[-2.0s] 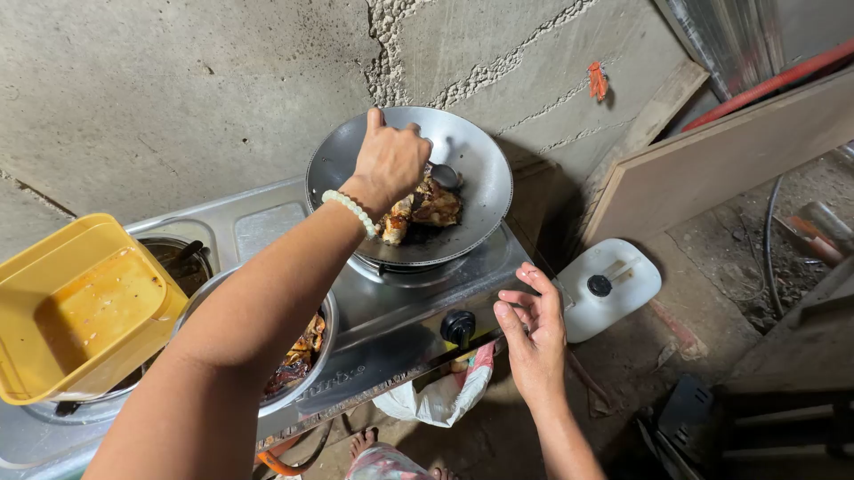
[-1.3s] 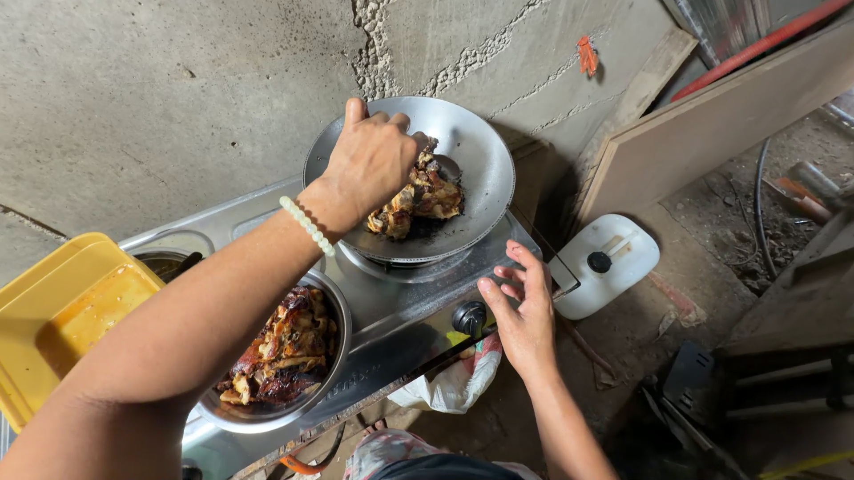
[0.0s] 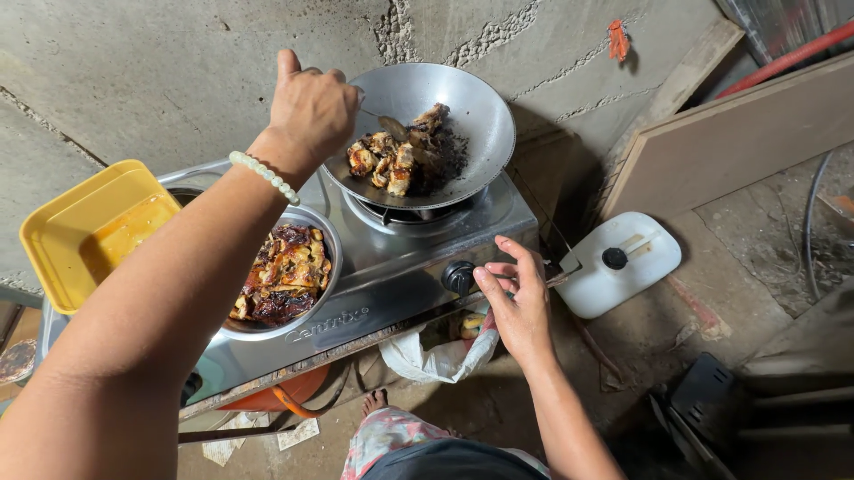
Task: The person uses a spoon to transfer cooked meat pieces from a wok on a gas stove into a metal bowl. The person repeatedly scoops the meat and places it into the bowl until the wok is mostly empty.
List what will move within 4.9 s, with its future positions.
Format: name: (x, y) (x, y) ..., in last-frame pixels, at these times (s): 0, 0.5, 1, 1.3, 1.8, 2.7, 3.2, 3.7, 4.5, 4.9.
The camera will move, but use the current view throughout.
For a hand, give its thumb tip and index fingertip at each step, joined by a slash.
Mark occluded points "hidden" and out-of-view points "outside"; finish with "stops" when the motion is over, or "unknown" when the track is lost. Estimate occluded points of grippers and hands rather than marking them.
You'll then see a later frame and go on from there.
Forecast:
metal spoon: (376, 117) (391, 123) (449, 129) (434, 124) (406, 114) (290, 142) (337, 128) (410, 102) (404, 121) (412, 125)
browned chicken pieces: (399, 153) (403, 153) (439, 170) (437, 159) (418, 160) (418, 160) (418, 160) (426, 167) (419, 177) (420, 177)
left hand: (346, 94)/(344, 121) (372, 103)/(369, 127) (422, 124)/(428, 128) (435, 131)/(430, 142) (375, 110)/(392, 112) (244, 161)/(261, 161) (312, 130)/(314, 142) (388, 94)/(387, 106) (383, 109)/(379, 126) (389, 112)/(382, 134)
right hand: (478, 272)/(495, 241) (487, 278)/(502, 248) (456, 300)/(470, 270) (451, 303)/(465, 272) (444, 299)/(445, 281) (358, 279)/(375, 239) (394, 245)/(436, 192) (482, 211)/(515, 164) (472, 203)/(498, 154) (472, 200)/(499, 155)

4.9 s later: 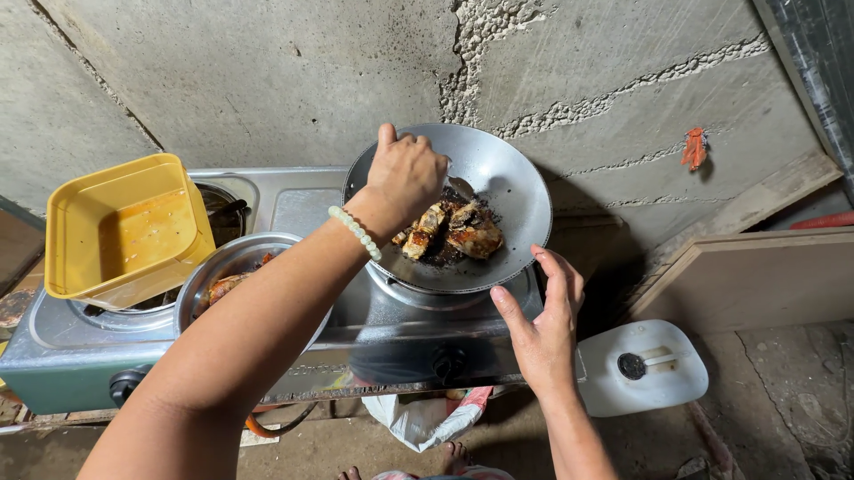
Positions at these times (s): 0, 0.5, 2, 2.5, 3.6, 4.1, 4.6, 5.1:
metal spoon: (454, 184) (406, 165) (432, 202) (470, 237) (480, 231) (460, 225) (474, 230) (440, 268)
browned chicken pieces: (450, 231) (433, 221) (441, 228) (434, 215) (412, 214) (417, 214) (418, 211) (423, 225)
left hand: (433, 166)/(421, 184) (360, 161)/(384, 161) (397, 197)/(397, 198) (438, 246)/(446, 241) (476, 245)/(467, 263) (454, 236)/(448, 257) (468, 242)/(455, 262) (429, 272)/(418, 279)
right hand: (494, 291)/(537, 250) (450, 308)/(490, 265) (526, 279)/(588, 228) (552, 248)/(589, 206) (530, 233)/(527, 205) (540, 234)/(537, 207) (538, 241)/(544, 211) (518, 254)/(530, 226)

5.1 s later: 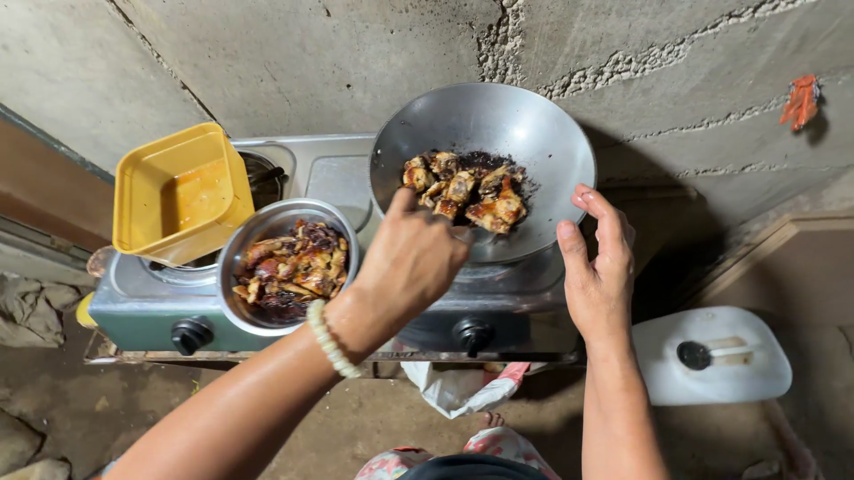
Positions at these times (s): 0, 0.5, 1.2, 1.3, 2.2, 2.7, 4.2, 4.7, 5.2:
metal spoon: (472, 235) (470, 191) (494, 199) (515, 208) (519, 217) (533, 184) (307, 240) (339, 273) (305, 292)
browned chicken pieces: (463, 191) (488, 198) (499, 205) (506, 205) (486, 176) (441, 182) (458, 189) stops
black stove knob: (472, 335) (472, 335) (472, 335) (472, 335) (472, 335) (472, 335) (479, 331) (486, 316) (477, 326)
left hand: (459, 238)/(449, 245) (444, 179)/(443, 196) (457, 197)/(460, 196) (481, 210)/(483, 210) (499, 207)/(492, 224) (514, 191)/(513, 203) (275, 270)/(284, 251) (303, 297)/(314, 280) (269, 323)/(277, 304)
right hand: (561, 223)/(579, 192) (575, 237)/(597, 207) (616, 254)/(647, 223) (608, 249)/(641, 216) (616, 233)/(648, 194) (601, 237)/(627, 199) (465, 318)/(492, 308) (490, 326)/(503, 328) (487, 334)/(488, 332)

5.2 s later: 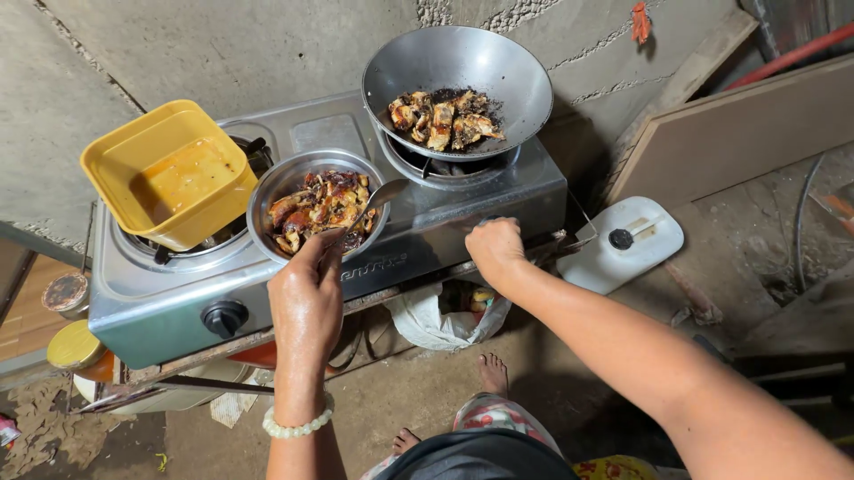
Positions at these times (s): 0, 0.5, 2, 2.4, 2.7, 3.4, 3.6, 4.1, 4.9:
metal spoon: (364, 211) (329, 208) (411, 78) (421, 92) hidden hidden hidden (447, 128) (435, 115)
browned chicken pieces: (443, 120) (443, 120) (443, 120) (452, 125) (450, 123) (457, 120) stops
left hand: (340, 247)/(336, 233) (304, 244)/(303, 229) (414, 75)/(392, 89) (407, 80)/(404, 105) (383, 81)/(377, 100) (411, 79)/(404, 107) (416, 85)/(411, 116) (431, 112)/(414, 141) (415, 109)/(403, 133)
right hand: (491, 248)/(491, 247) (408, 247)/(419, 179) (552, 175)/(589, 109) (550, 182)/(582, 121) (543, 186)/(575, 125) (534, 183)/(561, 124) (534, 182)/(562, 122) (524, 182)/(544, 123) (527, 187)/(545, 131)

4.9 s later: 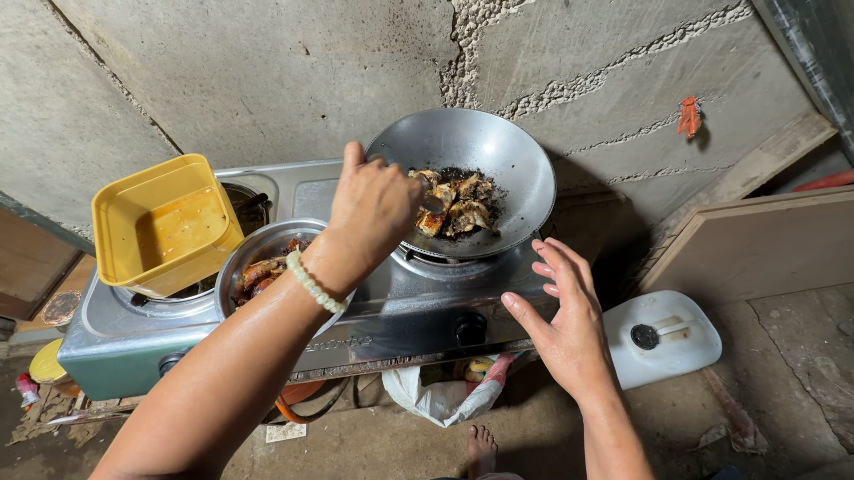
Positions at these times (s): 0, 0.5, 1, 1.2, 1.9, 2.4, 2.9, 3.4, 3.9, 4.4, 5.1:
metal spoon: (426, 201) (415, 201) hidden hidden hidden (415, 178) (395, 190) (295, 272) (261, 296) (389, 194) (434, 178)
browned chicken pieces: (452, 203) (449, 202) (455, 202) (458, 204) (466, 209) (452, 203) (447, 204) (447, 204) (447, 204) (447, 204) (469, 214)
left hand: (404, 195)/(390, 215) (396, 186)/(381, 216) (414, 204)/(397, 229) (421, 202)/(404, 225) (446, 186)/(436, 193) (389, 178)/(385, 195) (346, 210)/(369, 197) (257, 321)/(265, 299) (219, 350)/(226, 325) (356, 219)/(360, 213) (476, 165)/(457, 188)
right hand: (506, 299)/(536, 242) (510, 302)/(540, 247) (508, 305)/(534, 250) (510, 306)/(535, 251) (505, 311)/(527, 258) (498, 314)/(518, 261) (463, 326)/(496, 257) (322, 358)/(340, 272) (296, 392)/(308, 303) (396, 374)/(418, 295) (489, 325)/(506, 267)

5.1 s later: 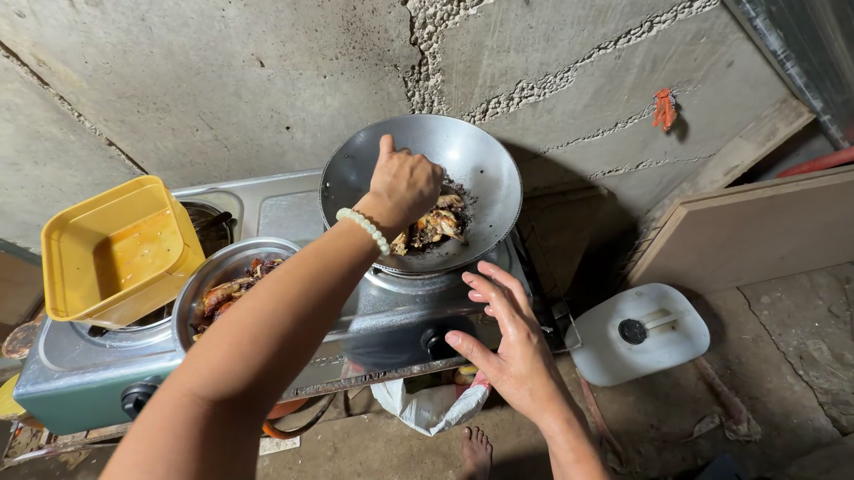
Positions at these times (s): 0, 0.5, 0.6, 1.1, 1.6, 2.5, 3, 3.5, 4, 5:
metal spoon: (393, 188) (420, 177) (417, 174) (397, 164) (377, 152) (173, 310) (181, 330) (244, 282) (323, 233) (234, 303)
browned chicken pieces: (432, 221) (423, 216) (422, 219) (418, 212) (408, 216) stops
left hand: (437, 172)/(420, 195) (410, 162)/(394, 188) (410, 169)/(395, 195) (369, 154)/(362, 178) (362, 143)/(358, 165) (143, 372)/(162, 349) (154, 390)/(168, 370) (207, 335)/(217, 315) (283, 271)/(287, 256) (193, 345)/(197, 325)
right hand: (448, 339)/(464, 278) (452, 339)/(467, 281) (452, 340)/(469, 281) (458, 340)/(473, 281) (446, 338)/(461, 282) (263, 437)/(270, 361) (245, 439)/(257, 356) (305, 417)/(331, 326) (368, 375)/(392, 293) (284, 430)/(302, 332)

